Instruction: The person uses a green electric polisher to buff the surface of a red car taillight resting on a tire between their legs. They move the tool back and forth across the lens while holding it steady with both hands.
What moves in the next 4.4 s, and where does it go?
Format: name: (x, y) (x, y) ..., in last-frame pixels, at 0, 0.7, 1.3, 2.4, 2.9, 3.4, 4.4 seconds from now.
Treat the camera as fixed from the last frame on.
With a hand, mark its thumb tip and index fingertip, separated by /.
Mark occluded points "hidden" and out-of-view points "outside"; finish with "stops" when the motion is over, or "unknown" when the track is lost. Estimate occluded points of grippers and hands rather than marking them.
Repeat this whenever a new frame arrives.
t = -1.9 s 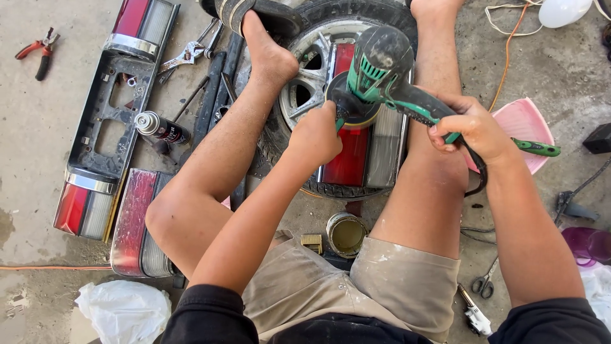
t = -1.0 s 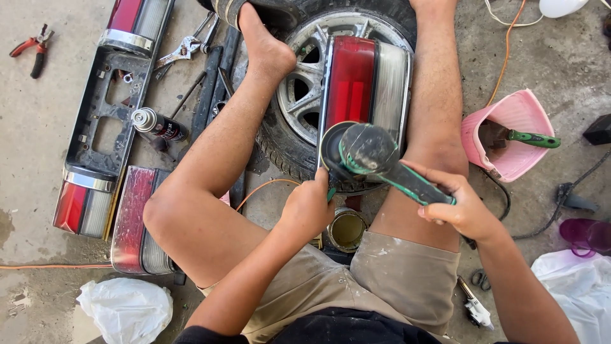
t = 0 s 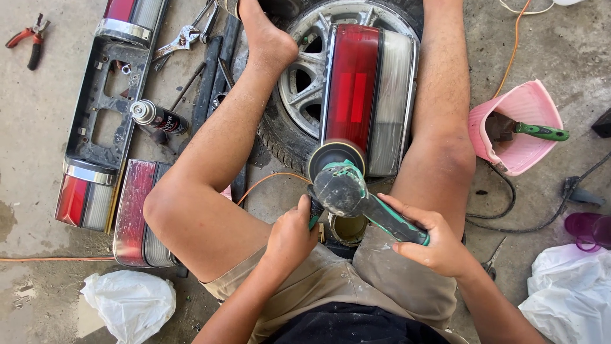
green and black electric polisher: (346, 193) (321, 194) (344, 201) (324, 196) (345, 202) (352, 203) (316, 189)
left hand: (313, 225)/(305, 199) (293, 220)/(282, 196) (305, 221)/(298, 207) (292, 216)/(290, 197) (306, 217)/(300, 208) (306, 218)/(303, 208) (286, 209)/(281, 197)
right hand: (394, 247)/(380, 197) (366, 251)/(355, 205) (378, 258)/(373, 211) (357, 253)/(353, 206) (370, 264)/(376, 219) (373, 266)/(382, 221) (345, 244)/(346, 198)

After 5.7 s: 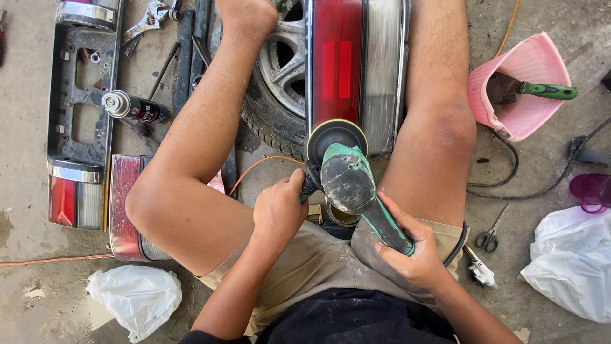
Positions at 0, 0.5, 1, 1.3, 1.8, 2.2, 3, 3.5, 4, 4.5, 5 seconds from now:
green and black electric polisher: (348, 182) (353, 182) (347, 181) (339, 179) (322, 176) (310, 175) (311, 175) (345, 176) (358, 180) (315, 181) (298, 176)
left hand: (299, 201)/(295, 189) (301, 202)/(298, 189) (299, 200)/(294, 188) (294, 199)/(288, 189) (285, 197)/(281, 181) (280, 198)/(272, 176) (280, 197)/(273, 178) (295, 199)/(293, 185) (305, 202)/(302, 189) (281, 202)/(277, 185) (272, 198)/(263, 189)
right hand: (375, 244)/(379, 196) (379, 245)/(383, 197) (375, 243)/(378, 195) (369, 240)/(370, 193) (354, 234)/(349, 181) (345, 232)/(336, 182) (348, 235)/(341, 185) (375, 238)/(374, 185) (384, 243)/(387, 193) (349, 247)/(345, 196) (329, 237)/(320, 186)

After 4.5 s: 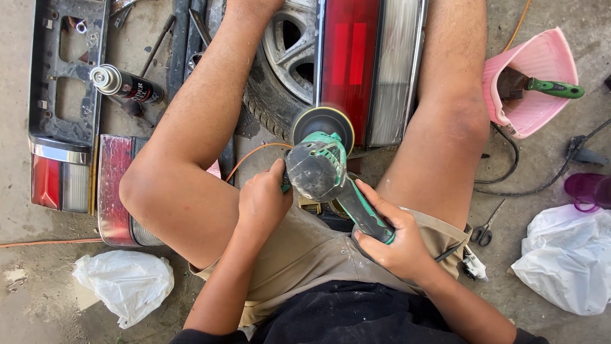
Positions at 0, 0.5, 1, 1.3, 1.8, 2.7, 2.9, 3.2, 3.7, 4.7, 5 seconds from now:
green and black electric polisher: (324, 170) (305, 164) (307, 163) (322, 169) (361, 173) (302, 154) (305, 155) (321, 138) (338, 82) (359, 3) (343, 60)
left hand: (285, 190)/(281, 173) (276, 186)/(267, 176) (278, 187)/(268, 180) (284, 189)/(279, 169) (298, 193)/(302, 177) (278, 185)/(269, 186) (289, 185)/(277, 180) (300, 179)/(288, 162) (295, 142)/(287, 108) (307, 84)/(301, 50) outside
right hand: (358, 239)/(356, 187) (338, 229)/(332, 176) (344, 229)/(337, 176) (356, 236)/(355, 184) (383, 240)/(391, 192) (345, 221)/(337, 175) (352, 217)/(348, 173) (369, 200)/(366, 149) (392, 139)/(380, 85) (421, 60)/(413, 0) (407, 112)/(392, 58)

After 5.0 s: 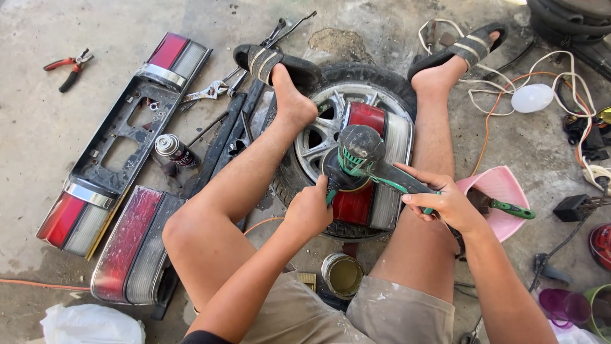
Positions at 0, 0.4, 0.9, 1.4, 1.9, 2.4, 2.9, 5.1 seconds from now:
green and black electric polisher: (363, 161) (354, 180) (348, 192) (344, 208) (357, 172) (364, 147) (372, 125) (370, 118)
left hand: (289, 55)/(296, 59) (288, 65)/(294, 64) (287, 63)/(295, 63) (288, 63)/(296, 64) (289, 63)/(297, 62) (290, 63)/(297, 63) (290, 62)/(299, 64) (344, 172)/(337, 158)
right hand: (405, 200)/(395, 165) (397, 214)/(383, 180) (395, 225)/(380, 191) (396, 238)/(376, 204) (409, 200)/(388, 169) (415, 174)/(394, 146) (422, 152)/(401, 125) (419, 144)/(397, 119)

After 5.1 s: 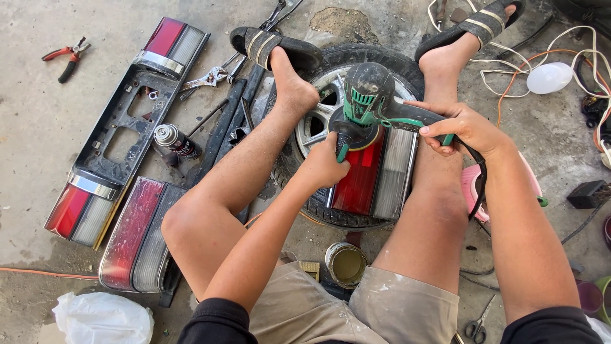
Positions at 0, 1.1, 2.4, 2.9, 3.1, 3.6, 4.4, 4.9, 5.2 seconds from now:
green and black electric polisher: (371, 106) (364, 142) (348, 180) (346, 193) (344, 200) (342, 212) (353, 227) (369, 226) (381, 210)
left hand: (345, 163)/(338, 149) (344, 196)/(337, 184) (336, 230)/(321, 204) (333, 242)/(319, 217) (333, 247)/(323, 223) (335, 258)/(327, 250) (340, 270)/(330, 254) (351, 272)/(339, 250) (358, 255)/(347, 244)
right hand: (424, 134)/(400, 107) (419, 169)/(395, 139) (407, 209)/(388, 173) (403, 223)/(383, 185) (402, 230)/(382, 192) (398, 242)/(373, 208) (407, 262)/(386, 225) (424, 266)/(404, 226) (435, 248)/(415, 211)

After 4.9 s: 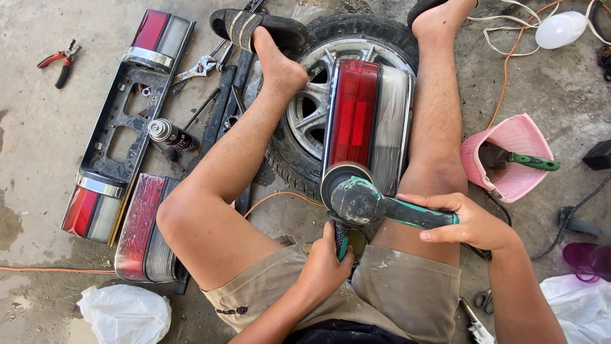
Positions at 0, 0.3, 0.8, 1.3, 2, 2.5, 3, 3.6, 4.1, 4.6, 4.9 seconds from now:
green and black electric polisher: (363, 202) (374, 185) (383, 146) (390, 108) (403, 70) (406, 48) (392, 64) (388, 95) (386, 125) (382, 160) (375, 173)
left hand: (348, 249)/(336, 228) (353, 231)/(343, 222) (350, 196)/(342, 185) (360, 155)/(344, 149) (344, 124)/(350, 103) (322, 81)/(332, 66) (266, 23)/(276, 29) stops
right hand: (419, 238)/(398, 199) (430, 219)/(410, 182) (436, 174)/(416, 144) (440, 135)/(422, 111) (446, 98)/(430, 88) (448, 72)/(431, 65) (436, 91)/(432, 94) (437, 123)/(419, 97) (435, 156)/(418, 124) (431, 196)/(416, 161) (422, 212)/(407, 175)

